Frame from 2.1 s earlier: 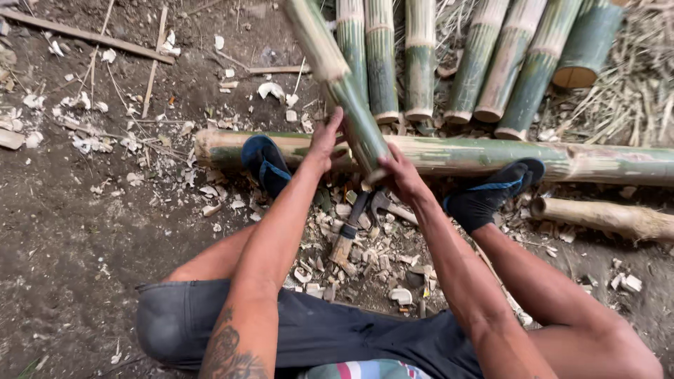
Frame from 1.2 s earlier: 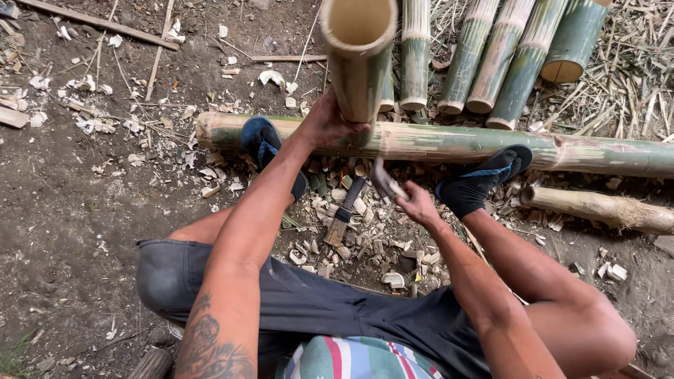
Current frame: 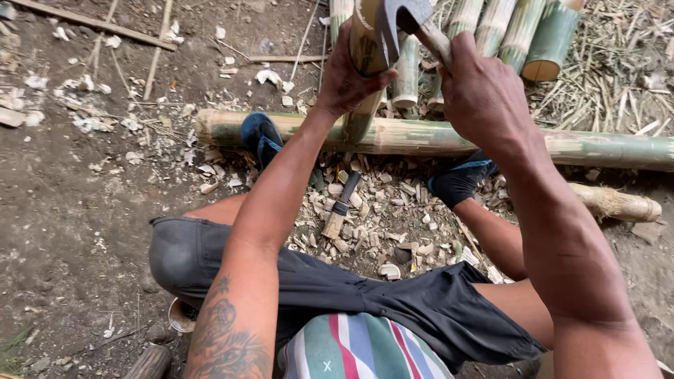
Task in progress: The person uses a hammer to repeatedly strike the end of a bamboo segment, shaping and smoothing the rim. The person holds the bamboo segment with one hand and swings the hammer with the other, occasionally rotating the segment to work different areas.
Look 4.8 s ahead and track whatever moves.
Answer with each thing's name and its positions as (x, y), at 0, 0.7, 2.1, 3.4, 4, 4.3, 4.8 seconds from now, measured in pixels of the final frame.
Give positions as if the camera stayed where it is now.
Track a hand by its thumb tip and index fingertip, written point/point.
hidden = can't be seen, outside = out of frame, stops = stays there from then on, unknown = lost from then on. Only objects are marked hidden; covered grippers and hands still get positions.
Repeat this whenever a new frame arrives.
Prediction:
green bamboo segment with pale shaved band: (371, 68) (373, 63) (454, 75) (311, 59) stops
claw hammer with wooden handle: (432, 40) (394, 174) (386, 203) stops
long green bamboo pole: (434, 138) (434, 138) (434, 138) (414, 136) (409, 146) (384, 142) (378, 140)
left hand: (397, 78)/(366, 18) (394, 81)/(361, 21) (381, 61)/(352, 29) (377, 157)/(379, 122) (348, 172)/(358, 128) (323, 173)/(330, 129) (328, 174)/(334, 131)
right hand: (444, 70)/(455, 69) (393, 182)/(400, 187) (504, 88)/(489, 50) (396, 165)/(411, 122) (402, 164)/(389, 131) (340, 186)/(342, 181) (328, 193)/(339, 194)

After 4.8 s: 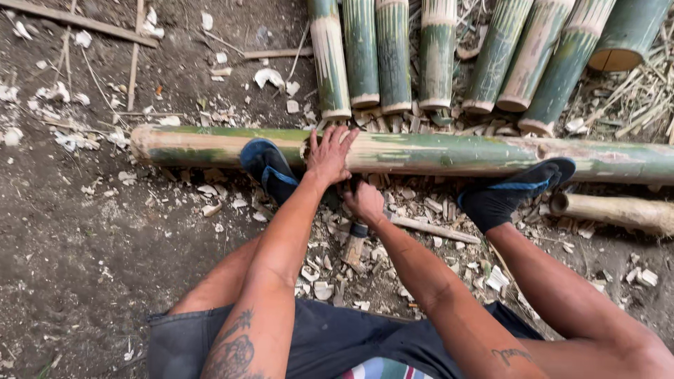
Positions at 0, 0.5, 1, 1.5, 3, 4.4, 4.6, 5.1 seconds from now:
green bamboo segment with streaked top: (361, 49) (361, 49) (361, 49) (361, 49) (378, 86) (463, 172) (452, 169) (451, 166)
long green bamboo pole: (411, 154) (453, 171) stops
short yellow pencil: hidden (419, 148) (407, 148) (401, 150) hidden hidden hidden hidden
left hand: (348, 178)/(356, 130) (361, 174)/(365, 131) (363, 173)/(368, 130) (362, 172)/(369, 129) (371, 94)/(347, 86) (443, 195)/(417, 93) (440, 190)/(412, 89) (435, 183)/(404, 86)
right hand: (346, 195)/(358, 194) (414, 152)/(411, 149) (401, 150)/(402, 147) (399, 147)/(402, 150) (393, 164)/(398, 144) (397, 156)/(397, 139) stops

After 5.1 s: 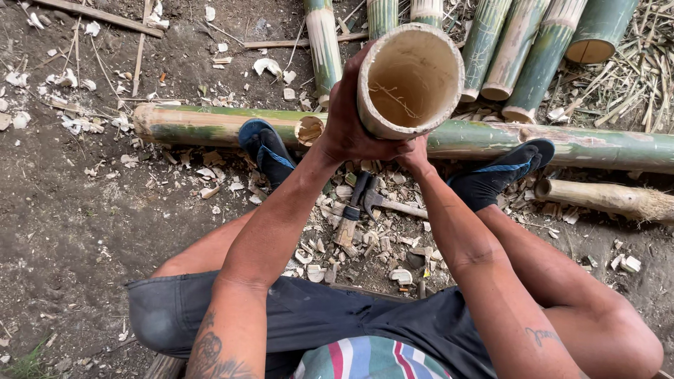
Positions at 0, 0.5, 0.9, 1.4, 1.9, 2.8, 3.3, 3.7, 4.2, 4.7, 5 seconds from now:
green bamboo segment with streaked top: (403, 95) (403, 92) (402, 90) (396, 100) (400, 97) (401, 86) (398, 79) (395, 71) (368, 24) outside outside
left hand: (409, 145)/(374, 45) (412, 143)/(377, 45) (414, 142)/(375, 43) (413, 153)/(380, 55) (416, 151)/(383, 51) (412, 140)/(378, 44) (413, 140)/(376, 36) (415, 132)/(373, 28) (403, 107)/(359, 5) (408, 77)/outside (393, 47)/outside
right hand: (390, 142)/(390, 124) (389, 142)/(391, 126) (393, 159)/(393, 157) (356, 145)/(356, 121) (365, 153)/(355, 136) (404, 149)/(400, 150) (394, 143)/(393, 141) (394, 138)/(395, 131) (384, 63)/(381, 53) (372, 70)/(365, 63) (361, 94)/(352, 92)

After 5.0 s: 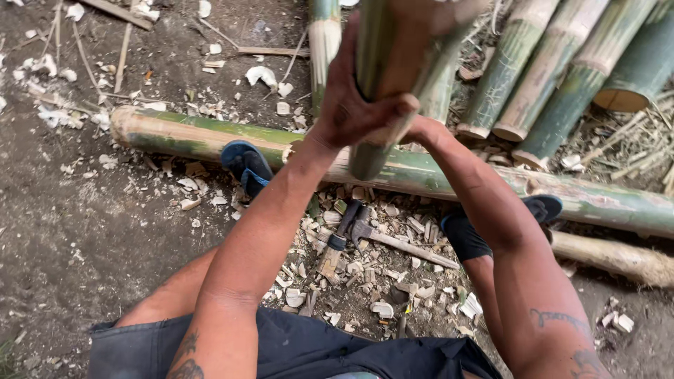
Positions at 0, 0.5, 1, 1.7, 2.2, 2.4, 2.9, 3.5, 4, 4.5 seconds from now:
green bamboo segment with streaked top: (398, 68) (395, 90) (394, 90) (368, 80) (373, 97) stops
claw hammer with wooden handle: (399, 244) (399, 244) (399, 244) (399, 244) (399, 244) (403, 263) (420, 241) (413, 226) (406, 244) (362, 286)
chisel with wooden handle: (337, 241) (337, 241) (337, 241) (337, 241) (337, 241) (346, 249) (319, 154) (336, 149) (362, 171) (338, 147)
short yellow pencil: hidden hidden hidden (382, 239) (401, 229) stops
left hand: (412, 113)/(375, 11) (408, 70)/(391, 9) (396, 146)/(377, 100) (382, 104)/(344, 79) (340, 249)/(357, 253) (336, 249)/(354, 252) (328, 129)/(321, 106) (351, 123)/(346, 110) (384, 145)/(380, 130) (361, 121)/(354, 108)
right hand: (369, 121)/(360, 116) (393, 139)/(391, 142) (374, 231)/(372, 231) (392, 226)/(393, 227) (399, 230)/(402, 230) (404, 238)/(403, 230) (416, 196)/(415, 201) (412, 187)/(420, 196) (415, 196)/(417, 190) (414, 184)/(425, 161)

